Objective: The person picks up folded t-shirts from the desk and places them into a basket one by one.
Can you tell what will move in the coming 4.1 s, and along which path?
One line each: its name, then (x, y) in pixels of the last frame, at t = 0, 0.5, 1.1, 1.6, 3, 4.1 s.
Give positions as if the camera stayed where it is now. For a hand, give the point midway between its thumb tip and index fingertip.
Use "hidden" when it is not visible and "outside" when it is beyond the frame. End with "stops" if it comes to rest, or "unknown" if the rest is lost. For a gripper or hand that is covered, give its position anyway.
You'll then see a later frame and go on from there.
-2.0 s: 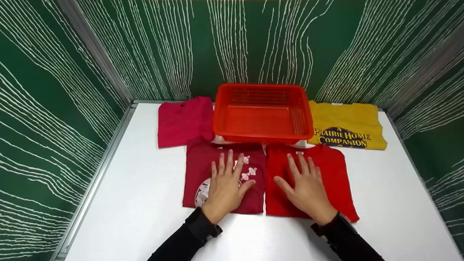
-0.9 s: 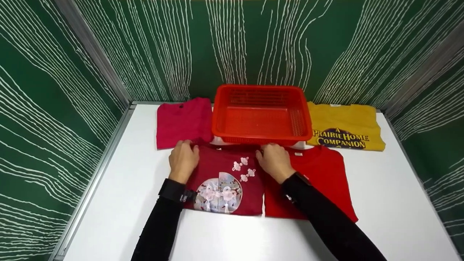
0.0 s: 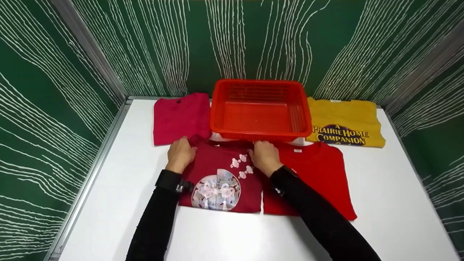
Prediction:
maroon t-shirt with floral print: (221, 176) (221, 176) (221, 174) (221, 174) (221, 174) (233, 157)
left hand: (201, 145) (201, 141) (200, 140) (202, 141) (208, 140) (208, 135)
right hand: (262, 149) (262, 153) (261, 147) (264, 147) (263, 147) (281, 137)

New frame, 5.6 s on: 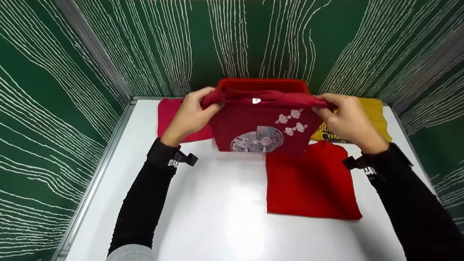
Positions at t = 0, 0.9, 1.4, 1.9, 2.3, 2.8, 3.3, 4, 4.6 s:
maroon t-shirt with floral print: (264, 125) (268, 113) (265, 107) (265, 111) (264, 115) (264, 114) (263, 111) stops
left hand: (232, 100) (237, 82) (237, 73) (241, 82) (244, 93) (248, 95) (245, 92) (253, 120) (254, 116)
right hand: (322, 105) (322, 90) (314, 81) (308, 90) (304, 103) (301, 106) (301, 101) (289, 122) (288, 121)

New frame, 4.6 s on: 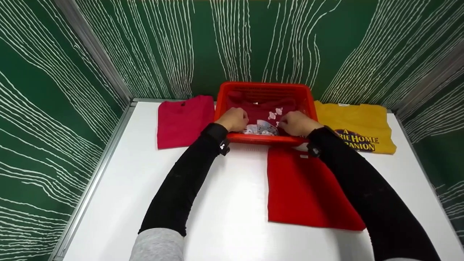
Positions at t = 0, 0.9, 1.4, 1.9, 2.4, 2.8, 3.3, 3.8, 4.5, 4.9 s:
plain red t-shirt: (312, 188) (312, 188) (312, 188) (312, 188) (312, 187) (306, 187) (292, 187) (278, 185) (267, 183) (267, 183)
left hand: (257, 121) (278, 122) (290, 157) (292, 170) (288, 171) (284, 171) (272, 171) (259, 169) (251, 164) (246, 151)
right hand: (290, 127) (295, 118) (308, 148) (338, 167) (336, 167) (331, 166) (317, 165) (304, 163) (294, 162) (305, 152)

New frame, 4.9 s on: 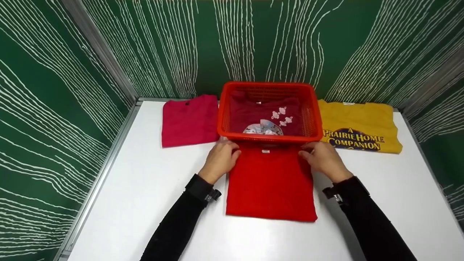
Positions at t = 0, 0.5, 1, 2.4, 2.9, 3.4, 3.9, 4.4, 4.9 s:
plain red t-shirt: (270, 182) (270, 182) (270, 182) (271, 173) (273, 157) (276, 137) (274, 132) (273, 125) (273, 117)
left hand: (249, 150) (250, 151) (251, 153) (250, 141) (249, 133) (250, 120) (247, 109) (244, 102) (246, 90)
right hand: (309, 151) (306, 149) (304, 151) (316, 148) (324, 138) (330, 126) (330, 113) (327, 106) (327, 92)

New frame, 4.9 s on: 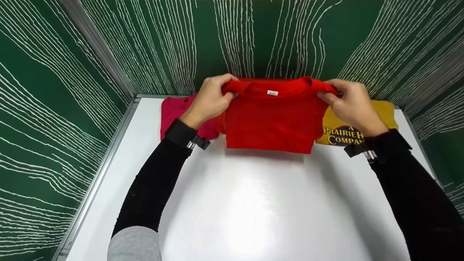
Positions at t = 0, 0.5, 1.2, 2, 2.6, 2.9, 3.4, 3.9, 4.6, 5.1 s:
left hand: (246, 87) (249, 76) (248, 92) (249, 96) (250, 88) (249, 86) (245, 83) (253, 99) (265, 120) (265, 124)
right hand: (328, 90) (323, 79) (315, 96) (314, 100) (312, 91) (312, 91) (314, 88) (301, 112) (293, 118) (292, 124)

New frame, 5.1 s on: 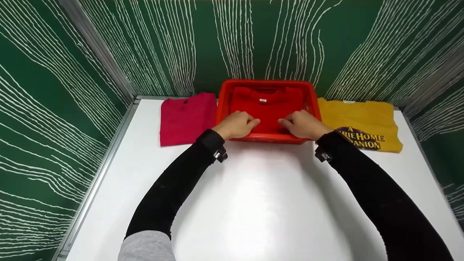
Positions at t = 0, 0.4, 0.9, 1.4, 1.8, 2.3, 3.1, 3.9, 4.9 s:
pink t-shirt: (188, 120) (188, 120) (188, 120) (189, 119) (189, 124) (189, 135) (188, 145) (191, 149) (197, 167)
left hand: (264, 126) (259, 118) (218, 109) (206, 119) (207, 125) (207, 136) (203, 139) (194, 137) (200, 154)
right hand: (291, 125) (297, 122) (293, 151) (288, 162) (281, 164) (270, 162) (220, 158) (211, 152) (216, 171)

